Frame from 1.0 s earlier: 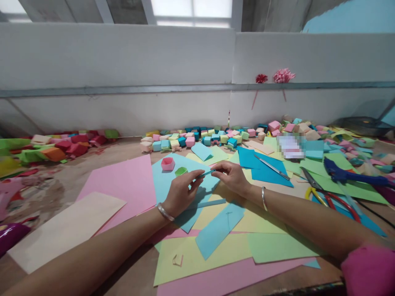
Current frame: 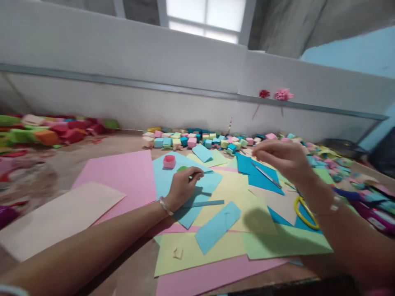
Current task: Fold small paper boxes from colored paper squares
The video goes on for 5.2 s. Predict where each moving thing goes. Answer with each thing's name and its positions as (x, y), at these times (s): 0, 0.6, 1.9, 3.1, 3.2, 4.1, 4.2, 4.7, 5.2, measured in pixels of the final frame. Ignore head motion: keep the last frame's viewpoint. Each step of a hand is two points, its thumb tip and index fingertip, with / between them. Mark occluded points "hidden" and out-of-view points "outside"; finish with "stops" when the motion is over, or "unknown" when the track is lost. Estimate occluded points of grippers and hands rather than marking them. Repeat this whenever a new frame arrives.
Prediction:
short folded blue paper strip: (206, 173) (207, 168) (211, 169) (214, 173) (211, 171) (226, 191) (227, 191) (224, 195) (219, 187)
silver craft knife: (266, 175) (256, 167) (229, 175) (229, 178) (231, 177) (239, 180) (240, 180) (235, 187) hidden
left hand: (202, 175)/(205, 176) (204, 173)/(203, 173) (207, 175)/(205, 178) (213, 179)/(211, 180) (210, 177)/(208, 178) (216, 192)/(222, 194) (216, 192)/(221, 194) (219, 197)/(221, 200) (215, 190)/(213, 196)

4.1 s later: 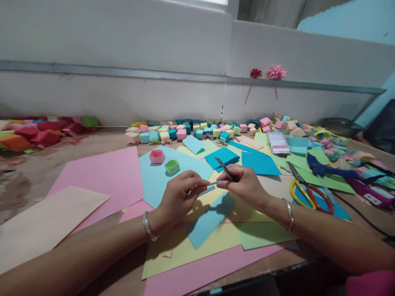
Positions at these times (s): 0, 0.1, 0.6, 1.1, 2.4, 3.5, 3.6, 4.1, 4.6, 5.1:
short folded blue paper strip: (211, 184) (212, 184) (210, 189) (205, 180) (208, 178) (216, 176) stops
long light blue paper strip: (197, 195) (197, 195) (197, 195) (197, 195) (197, 195) (204, 192) (205, 193) (203, 179) (205, 186) (210, 181)
silver craft knife: (226, 170) (227, 170) (223, 177) hidden (245, 161) stops
light blue paper rectangle: (210, 222) (210, 222) (210, 222) (210, 222) (210, 222) (210, 222) (210, 222) (205, 221) (247, 177) (261, 173)
left hand: (203, 185)/(210, 187) (204, 185)/(209, 187) (207, 190)/(210, 193) (203, 183)/(202, 189) (203, 181)/(203, 183) (204, 195)/(202, 193) (202, 194)/(202, 196) (198, 179)/(201, 181) (200, 181)/(201, 188) (201, 184)/(201, 187)
right hand: (218, 184)/(219, 183) (218, 184)/(219, 183) (218, 183)/(221, 189) (225, 168)/(228, 173) (217, 179)/(213, 181) (225, 170)/(223, 172) (223, 172)/(220, 174) (221, 208)/(218, 203) (238, 173)/(236, 172) (226, 176)/(226, 183)

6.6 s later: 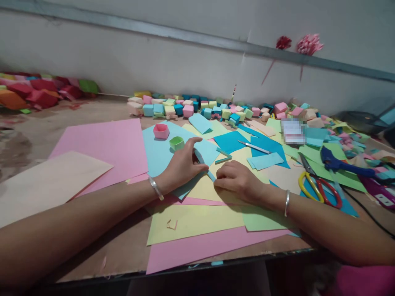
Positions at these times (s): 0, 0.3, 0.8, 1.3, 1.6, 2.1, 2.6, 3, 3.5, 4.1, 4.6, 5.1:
long light blue paper strip: (206, 167) (213, 179) (213, 172) (214, 169) (206, 155) (208, 156) (214, 154) (208, 142) (206, 138) (210, 146) (203, 139) (202, 139)
left hand: (207, 168)/(203, 142) (206, 173)/(208, 179) (209, 174)/(208, 180) (222, 182)/(217, 184) (222, 181)/(211, 188) (218, 179)/(209, 193) (214, 180)/(213, 187) (203, 162)/(202, 168) (206, 161)/(205, 163) (212, 159)/(208, 161) stops
right hand: (219, 181)/(218, 186) (221, 180)/(219, 187) (221, 176)/(221, 182) (226, 179)/(223, 183) (221, 180)/(222, 183) (219, 177)/(223, 177) (217, 178)/(224, 175) (207, 163)/(210, 163) (208, 163)/(210, 162) (212, 160)/(213, 159) (209, 161)/(210, 161) (210, 163)/(211, 162)

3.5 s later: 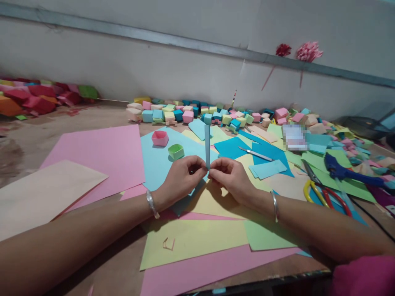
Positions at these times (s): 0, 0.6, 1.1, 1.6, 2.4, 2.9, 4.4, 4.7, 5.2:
long light blue paper strip: (207, 146) (212, 155) (204, 147) (203, 148) (191, 165) (196, 159) (226, 169) (220, 184) (209, 197)

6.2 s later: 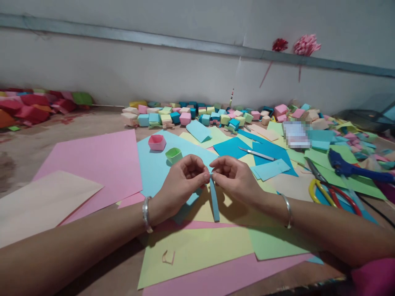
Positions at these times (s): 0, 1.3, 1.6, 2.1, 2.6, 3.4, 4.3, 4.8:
long light blue paper strip: (214, 198) (216, 208) (218, 208) (223, 177) (218, 163) (220, 160) stops
left hand: (215, 174)/(204, 173) (213, 182)/(211, 190) (216, 180)/(211, 189) (211, 170)/(207, 180) (211, 169)/(208, 180) (211, 173)/(210, 181) (213, 172)/(212, 181) (217, 176)/(211, 183)
right hand: (213, 176)/(211, 170) (214, 185)/(216, 184) (215, 182)/(216, 183) (215, 175)/(208, 177) (212, 174)/(211, 174) (212, 173)/(214, 174) stops

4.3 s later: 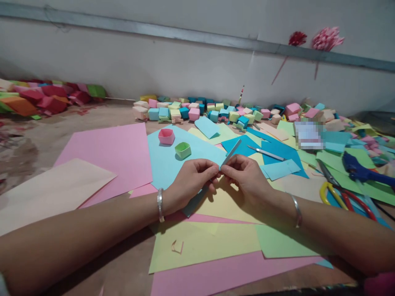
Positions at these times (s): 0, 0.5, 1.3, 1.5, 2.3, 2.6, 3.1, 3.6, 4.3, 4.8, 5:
long light blue paper strip: (231, 154) (228, 154) (225, 159) (233, 174) (227, 165) (231, 159) (230, 178) (224, 186) (224, 182) (213, 180) (213, 181)
left hand: (223, 167)/(221, 176) (226, 172)/(219, 178) (223, 172)/(220, 179) (224, 174)/(220, 182) (221, 172)/(219, 177) (221, 173)/(220, 179) (221, 172)/(218, 177) (222, 169)/(219, 177) (223, 165)/(223, 168) stops
right hand: (220, 167)/(226, 170) (221, 170)/(224, 169) (222, 172)/(225, 170) (220, 174)/(226, 173) (225, 174)/(222, 176) (224, 170)/(223, 170) (225, 172)/(217, 174) (226, 174)/(217, 174) (227, 169)/(217, 165) (227, 167)/(221, 166) (224, 167)/(221, 165)

